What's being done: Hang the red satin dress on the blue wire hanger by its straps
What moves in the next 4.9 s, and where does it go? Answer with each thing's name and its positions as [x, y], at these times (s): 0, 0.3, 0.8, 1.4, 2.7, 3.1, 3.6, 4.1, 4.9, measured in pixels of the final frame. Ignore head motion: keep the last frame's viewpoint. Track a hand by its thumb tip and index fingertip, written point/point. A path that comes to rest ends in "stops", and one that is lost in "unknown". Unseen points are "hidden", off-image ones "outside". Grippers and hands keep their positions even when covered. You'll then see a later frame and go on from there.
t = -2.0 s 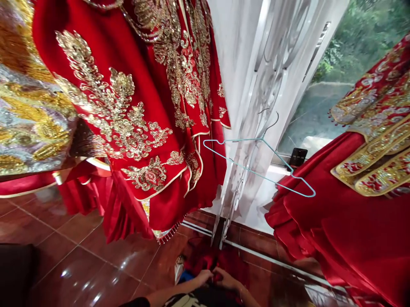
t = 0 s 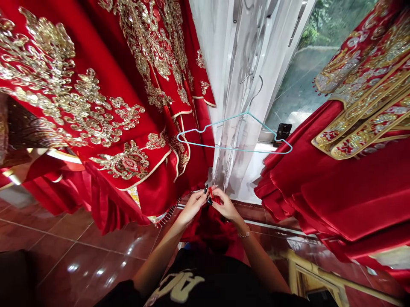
red satin dress: [212, 229] [213, 230] [213, 229] [229, 214] [223, 211] [218, 208] [224, 207] stops
blue wire hanger: [238, 134] [238, 134] [238, 134] [238, 134] [241, 134] [248, 137] [244, 137] [238, 135] [238, 135]
left hand: [210, 191]/[217, 192] [210, 200]/[215, 194] [187, 207]/[189, 202] [176, 212]/[178, 203] [181, 166]/[166, 145] [181, 120]/[176, 110] [197, 133]/[198, 129] [201, 203]/[195, 204] [179, 162]/[180, 161]
right hand: [210, 201]/[210, 199] [220, 209]/[210, 202] [239, 212]/[230, 204] [282, 179]/[283, 162] [282, 149]/[278, 147] [291, 142]/[282, 137] [287, 146]/[279, 141] [268, 181]/[266, 177] [291, 178]/[297, 160]

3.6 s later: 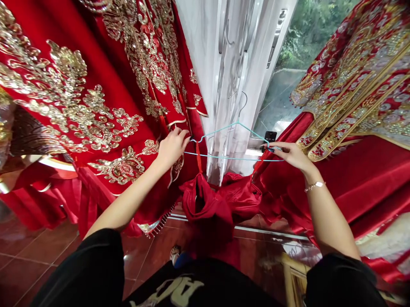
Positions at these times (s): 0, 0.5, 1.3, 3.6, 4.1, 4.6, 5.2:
red satin dress: [217, 209] [215, 211] [215, 210] [221, 197] [223, 193] [225, 195] [219, 196]
left hand: [191, 141]/[191, 137] [195, 205]/[189, 208] [174, 167]/[174, 167] [208, 149]/[209, 144] [204, 147]/[206, 141] [202, 143]/[206, 134] [181, 167]/[187, 160]
right hand: [270, 151]/[264, 147] [258, 184]/[255, 180] [276, 179]/[280, 163] [277, 147]/[305, 122] [271, 143]/[292, 116] unknown

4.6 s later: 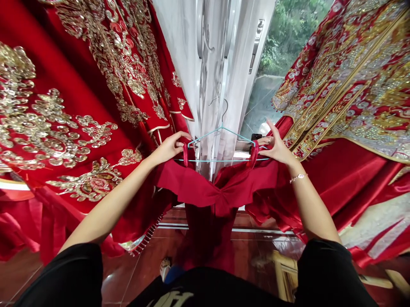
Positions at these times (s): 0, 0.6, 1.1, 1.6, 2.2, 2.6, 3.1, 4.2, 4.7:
left hand: [187, 150]/[191, 141] [165, 177]/[171, 169] [158, 164]/[150, 167] [171, 148]/[164, 145] [186, 141]/[177, 138] [199, 141]/[189, 145] [197, 145]/[187, 146] [182, 168]/[191, 160] unknown

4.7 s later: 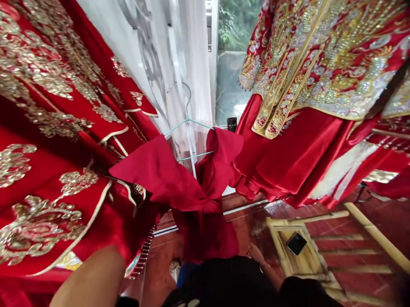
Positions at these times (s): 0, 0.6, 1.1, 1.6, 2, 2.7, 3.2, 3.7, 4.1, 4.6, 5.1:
red satin dress: [199, 200] [199, 200] [196, 200] [194, 201] [194, 203] [196, 195] [205, 224] [211, 224] [213, 227] stops

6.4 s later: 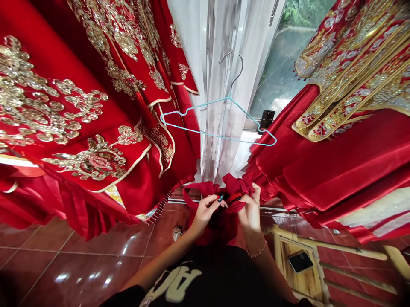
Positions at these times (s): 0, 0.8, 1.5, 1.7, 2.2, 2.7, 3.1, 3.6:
red satin dress: [219, 209] [217, 210] [218, 213] [210, 217] [204, 220] [205, 218] [216, 200] [214, 195]
left hand: [224, 199]/[225, 204] [226, 209]/[226, 202] [215, 192]/[212, 198] [216, 190]/[214, 194] [207, 188]/[205, 191] [192, 183]/[198, 178] [166, 156]/[166, 145] [166, 148]/[172, 139]
right hand: [241, 197]/[250, 187] [234, 203]/[247, 193] [258, 200]/[265, 189] [233, 199]/[233, 188] [210, 195]/[208, 198] [237, 194]/[232, 196] [293, 173]/[288, 160] [265, 146]/[259, 147]

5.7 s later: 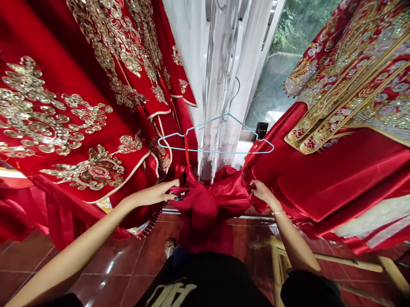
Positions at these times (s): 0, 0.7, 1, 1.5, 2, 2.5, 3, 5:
red satin dress: [210, 206] [209, 206] [210, 200] [211, 195] [215, 196] [212, 196] [215, 193] [207, 195]
left hand: [178, 194]/[177, 187] [162, 163]/[161, 165] [158, 150]/[158, 151] [175, 132]/[170, 130] [187, 129]/[185, 124] [167, 152]/[173, 141] unknown
right hand: [253, 190]/[252, 187] [269, 183]/[268, 173] [266, 170]/[273, 159] [273, 160]/[278, 153] [263, 145]/[264, 140] [285, 161]/[279, 152] [272, 144]/[268, 135] [259, 135]/[257, 140]

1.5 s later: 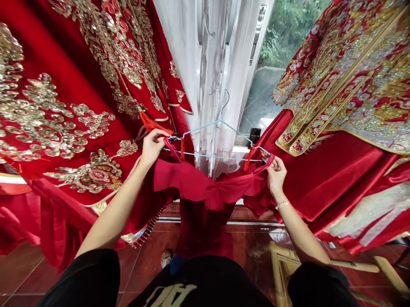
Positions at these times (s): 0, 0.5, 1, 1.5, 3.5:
left hand: [172, 137]/[167, 135] [183, 134]/[181, 130] [164, 155]/[170, 145] unknown
right hand: [264, 161]/[269, 155] [254, 147]/[255, 142] [275, 162]/[269, 153] [264, 147]/[259, 139] [251, 138]/[250, 143]

